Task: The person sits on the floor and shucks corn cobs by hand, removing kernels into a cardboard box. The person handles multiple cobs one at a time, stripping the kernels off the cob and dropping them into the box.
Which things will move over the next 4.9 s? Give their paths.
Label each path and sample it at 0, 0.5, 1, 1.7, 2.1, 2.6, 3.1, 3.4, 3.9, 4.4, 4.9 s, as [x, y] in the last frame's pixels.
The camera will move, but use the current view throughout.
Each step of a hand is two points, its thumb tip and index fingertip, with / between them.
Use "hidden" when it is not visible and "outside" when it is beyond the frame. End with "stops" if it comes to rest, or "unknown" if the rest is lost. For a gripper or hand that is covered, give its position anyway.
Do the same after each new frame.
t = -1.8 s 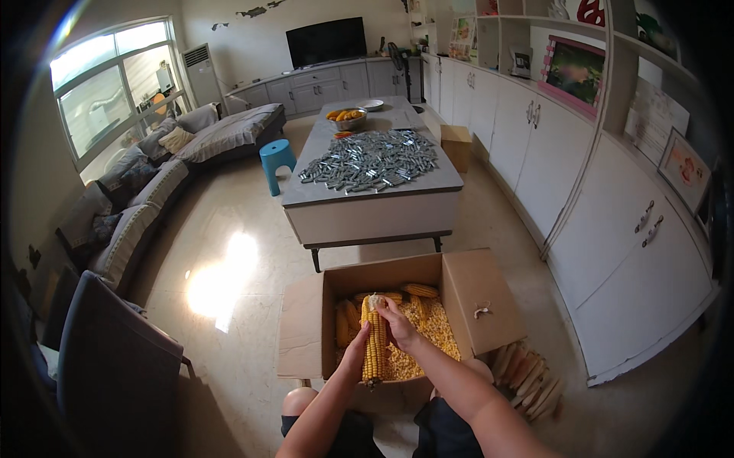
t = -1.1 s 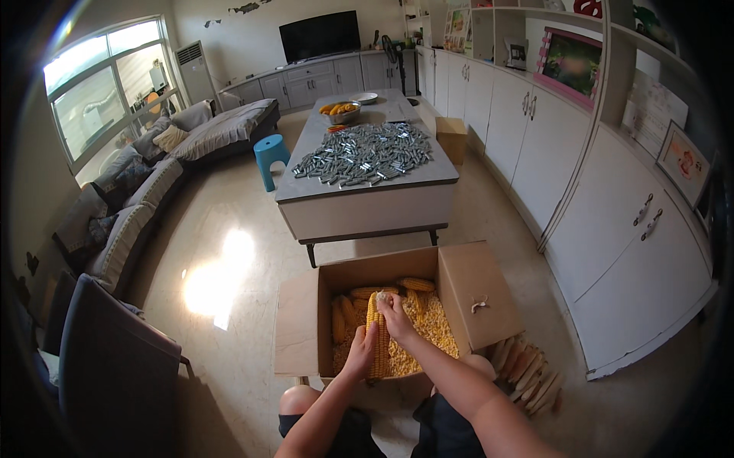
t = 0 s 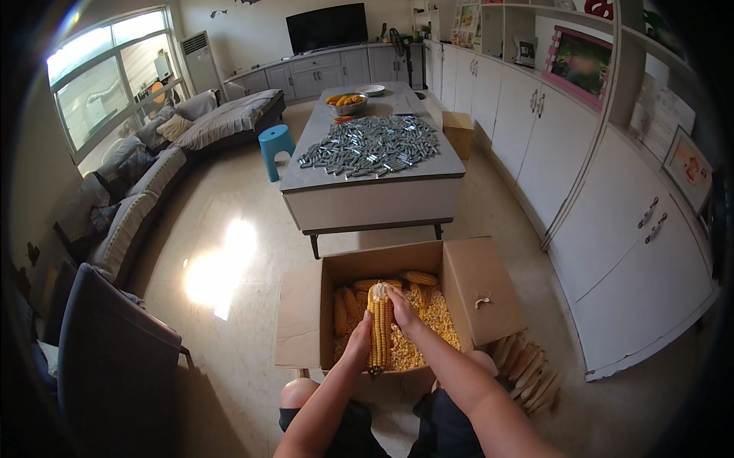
left hand: [366, 312]/[385, 319] [366, 313]/[375, 320] [379, 317]/[375, 321] [374, 314]/[374, 317] [364, 308]/[385, 313] [372, 310]/[392, 318] [373, 310]/[389, 315] [374, 312]/[385, 317] [375, 313]/[380, 321] [378, 314]/[378, 317] [386, 318]/[367, 320]
right hand: [388, 287]/[381, 284] [377, 295]/[374, 293] [387, 289]/[382, 293] [389, 290]/[381, 295] [383, 291]/[378, 288] [389, 287]/[382, 290] [386, 291]/[384, 290] [383, 294]/[384, 290] [381, 299]/[382, 295] [383, 299]/[379, 303] [387, 291]/[393, 287]

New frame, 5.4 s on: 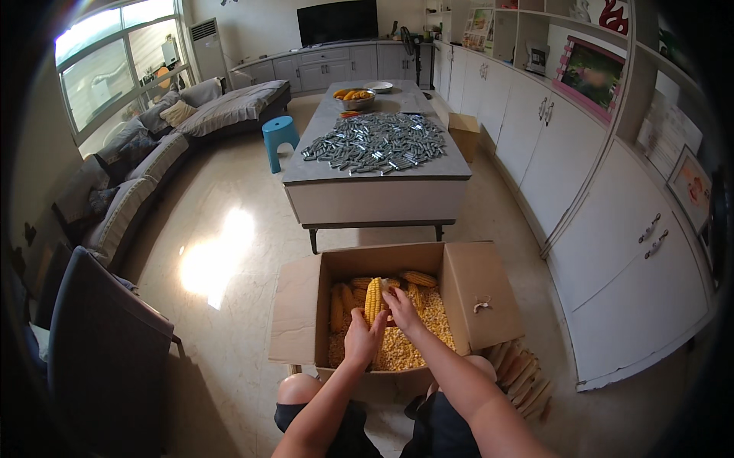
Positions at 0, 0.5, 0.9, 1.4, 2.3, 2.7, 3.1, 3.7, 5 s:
yellow corn cob: [374, 314] [374, 317] [379, 316] [386, 319] [391, 322] [392, 321] [391, 320] [392, 321] [384, 323]
left hand: [385, 313]/[365, 313] [359, 304]/[374, 307] [367, 293]/[364, 290] [374, 293]/[372, 296] [383, 296]/[380, 299] [380, 296]/[379, 299] [377, 292]/[377, 295] [376, 292]/[379, 300] [378, 294]/[371, 287]
right hand: [388, 295]/[385, 289] [374, 307]/[367, 307] [377, 326]/[386, 306] [382, 330]/[393, 309] [388, 331]/[396, 312] [388, 328]/[393, 311] [386, 325]/[390, 314] [387, 324]/[389, 313] [383, 327]/[383, 317]

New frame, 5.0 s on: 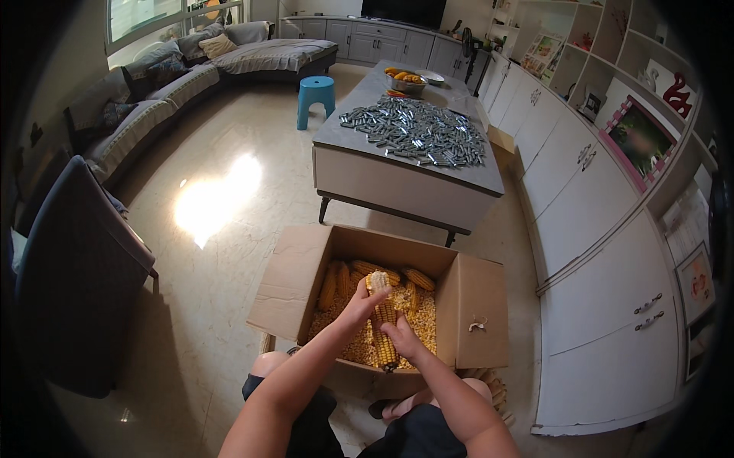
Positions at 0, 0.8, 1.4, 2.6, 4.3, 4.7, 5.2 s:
left hand: [387, 289]/[379, 278] [390, 294]/[378, 289] [384, 289]/[384, 291] [386, 293]/[387, 295] [382, 296]/[390, 301] stops
right hand: [380, 323]/[382, 312] [377, 329]/[387, 317] [383, 322]/[385, 314] [381, 327]/[393, 319] [405, 290]/[395, 291] [406, 293]/[397, 298] [409, 287]/[402, 289]

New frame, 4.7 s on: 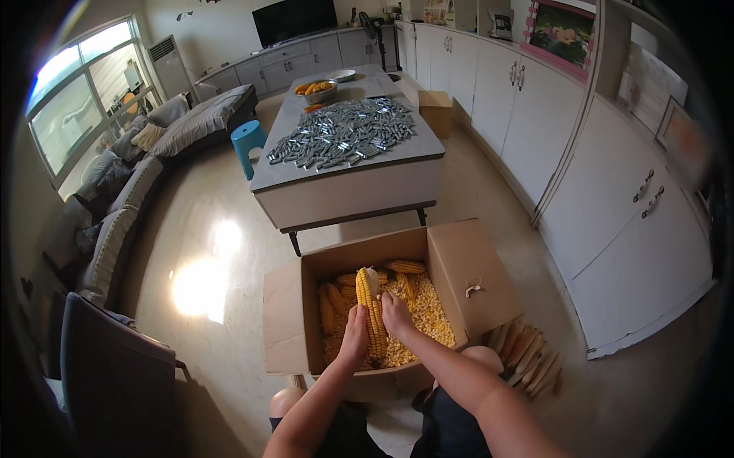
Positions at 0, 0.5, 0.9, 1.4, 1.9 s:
left hand: [359, 307]/[370, 306] [362, 306]/[370, 304] [363, 309]/[374, 306] [369, 314]/[376, 309] [376, 317]/[378, 311]
right hand: [380, 291]/[379, 298] [377, 285]/[378, 288] [371, 291]/[383, 298] [378, 294]/[383, 302] [382, 283]/[388, 283]

